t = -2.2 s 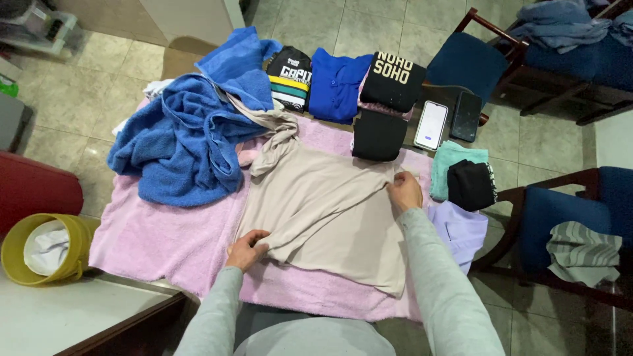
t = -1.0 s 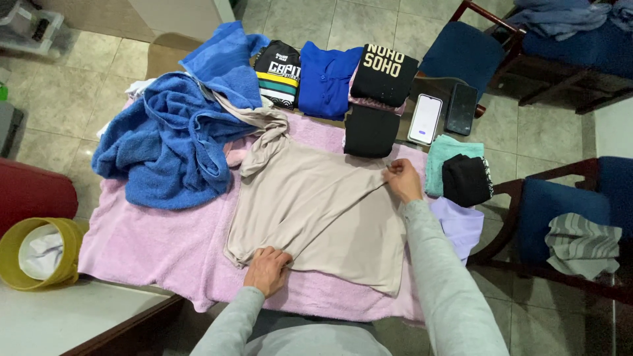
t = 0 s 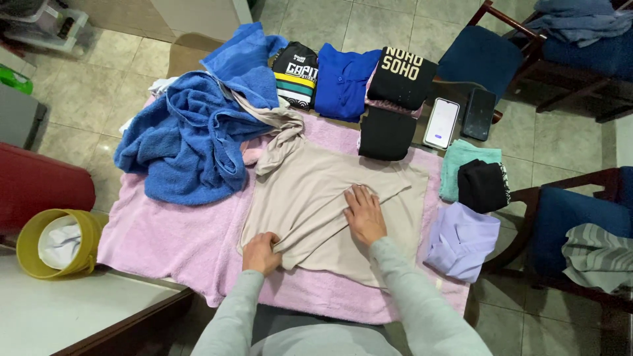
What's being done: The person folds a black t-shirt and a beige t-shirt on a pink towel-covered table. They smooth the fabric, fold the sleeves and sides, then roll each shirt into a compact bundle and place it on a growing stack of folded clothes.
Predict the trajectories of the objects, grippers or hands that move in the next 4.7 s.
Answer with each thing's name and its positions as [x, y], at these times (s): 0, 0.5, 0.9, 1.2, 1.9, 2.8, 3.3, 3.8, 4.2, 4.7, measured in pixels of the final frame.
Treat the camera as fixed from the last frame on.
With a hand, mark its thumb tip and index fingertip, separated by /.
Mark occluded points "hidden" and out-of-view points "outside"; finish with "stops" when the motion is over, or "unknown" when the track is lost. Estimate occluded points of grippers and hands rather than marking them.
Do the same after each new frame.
left hand: [279, 255]/[276, 242] [272, 245]/[269, 236] [311, 221]/[317, 203] [292, 208]/[292, 188] [298, 184]/[297, 163] [296, 183]/[294, 159] [296, 185]/[293, 166] [296, 186]/[290, 171] [295, 154]/[287, 149] [285, 145]/[282, 147]
right hand: [345, 209]/[345, 192] [339, 209]/[339, 191] [345, 232]/[356, 211] [375, 221]/[391, 205] [391, 200]/[396, 188] [301, 130]/[299, 125] [346, 163]/[369, 133] [406, 225]/[450, 203] [391, 252]/[396, 238] [385, 246]/[386, 241]

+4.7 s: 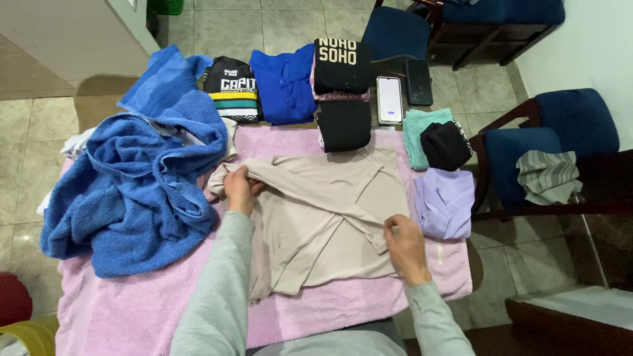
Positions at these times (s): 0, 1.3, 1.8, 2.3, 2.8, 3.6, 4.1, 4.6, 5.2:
left hand: [247, 165]/[244, 167] [254, 186]/[241, 163] [258, 188]/[247, 168] [322, 247]/[316, 225] [293, 253]/[284, 243] [312, 256]/[310, 243] [307, 272]/[301, 242] [310, 271]/[302, 243] [300, 289]/[293, 275]
right hand: [385, 231]/[385, 226] [378, 240]/[380, 236] [398, 241]/[401, 226] [340, 230]/[341, 207] [345, 240]/[340, 229] [327, 248]/[325, 237] [330, 210]/[331, 187] [315, 242]/[305, 222] [300, 275]/[292, 248]

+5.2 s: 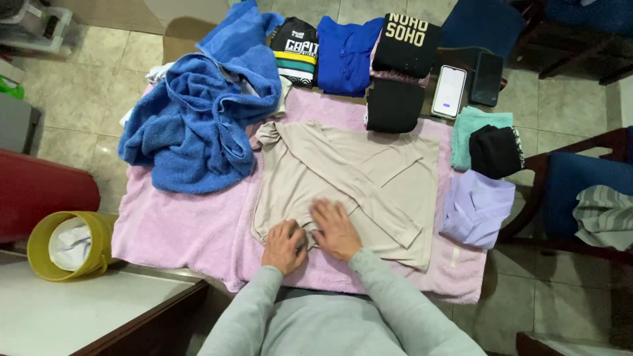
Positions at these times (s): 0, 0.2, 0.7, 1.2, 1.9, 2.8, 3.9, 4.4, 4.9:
beige long-sleeved shirt: [346, 192] [347, 193] [346, 193] [343, 193] [344, 190] [344, 179] [345, 168] stops
left hand: [307, 248]/[304, 234] [296, 252]/[296, 239] [288, 243]/[288, 239] [288, 245]/[292, 226] [277, 235]/[283, 233] [276, 196]/[278, 187] [324, 193]/[334, 184] [308, 164]/[311, 153] [327, 186]/[327, 165]
right hand: [309, 234]/[309, 209] [323, 224]/[324, 202] [317, 238]/[323, 212] [368, 262]/[371, 236] [405, 248]/[406, 242] [413, 213]/[412, 207] [363, 197]/[358, 192] [365, 199]/[364, 178] [386, 198]/[398, 181]

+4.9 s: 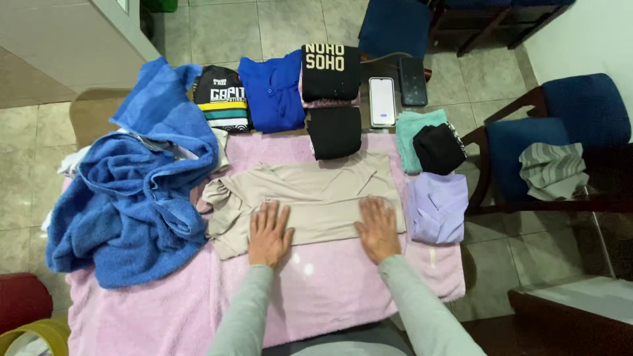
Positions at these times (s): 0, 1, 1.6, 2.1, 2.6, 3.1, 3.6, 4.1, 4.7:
beige long-sleeved shirt: [307, 204] [305, 204] [309, 202] [311, 203] [312, 219] [309, 224] [310, 224] [311, 222] [302, 225]
left hand: [294, 229]/[288, 207] [262, 225]/[257, 205] [255, 180]/[255, 163] [249, 182]/[252, 174] [247, 232]/[247, 228] [249, 250]/[251, 247] [319, 235]/[321, 218] [300, 241]/[285, 217] [232, 234]/[218, 214]
right hand: [354, 223]/[361, 202] [355, 220]/[359, 198] [371, 168]/[372, 152] [374, 165]/[375, 158] [403, 215]/[400, 210] [403, 235]/[397, 233] [323, 236]/[323, 216] [372, 217]/[379, 196] [347, 230]/[349, 207]

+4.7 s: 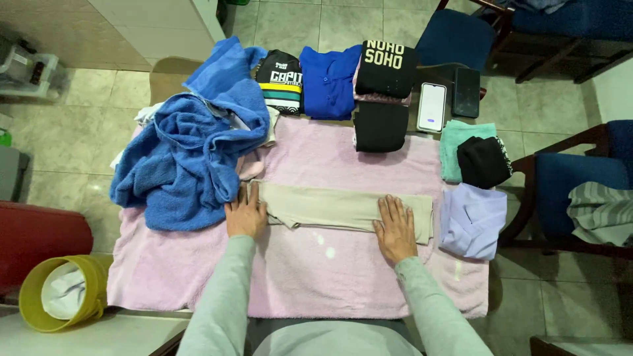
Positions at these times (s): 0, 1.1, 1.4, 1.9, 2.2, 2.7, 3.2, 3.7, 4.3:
left hand: [265, 204]/[256, 184] [310, 215]/[315, 206] [326, 215]/[324, 192] [324, 216]/[319, 189] [357, 214]/[357, 192] [316, 207]/[306, 185] [289, 204]/[275, 183] [313, 220]/[311, 198] [317, 231]/[312, 202]
right hand: [374, 221]/[379, 200] [330, 218]/[330, 203] [352, 212]/[358, 191] [394, 207]/[405, 187] [356, 215]/[358, 192] [393, 209]/[402, 190] [404, 207]/[413, 190] [407, 211]/[418, 202] [413, 214]/[421, 209]

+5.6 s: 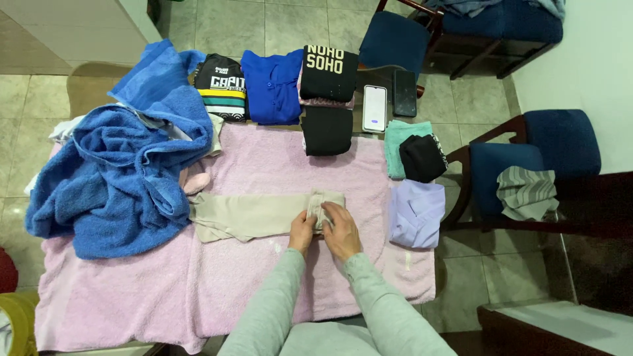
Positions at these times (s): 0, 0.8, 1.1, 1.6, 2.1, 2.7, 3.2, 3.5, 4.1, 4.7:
beige long-sleeved shirt: [272, 216] [273, 217] [265, 217] [265, 217] [250, 217] [249, 216] [242, 218] [229, 217] [213, 217] [217, 220]
left hand: [320, 215]/[320, 211] [311, 224]/[300, 217] [314, 237]/[322, 222] [319, 245]/[308, 212] [284, 213]/[283, 215] [280, 234]/[260, 228] [273, 247]/[256, 212] [261, 228]/[249, 216] [201, 224]/[212, 229] [199, 215]/[201, 215]
right hand: [325, 221]/[321, 204] [319, 228]/[319, 200] [323, 229]/[322, 200] [313, 224]/[329, 199] [286, 223]/[286, 206] [284, 231]/[299, 202] [269, 230]/[284, 208] [252, 217]/[251, 209] [206, 221]/[233, 195] [226, 229]/[239, 210]

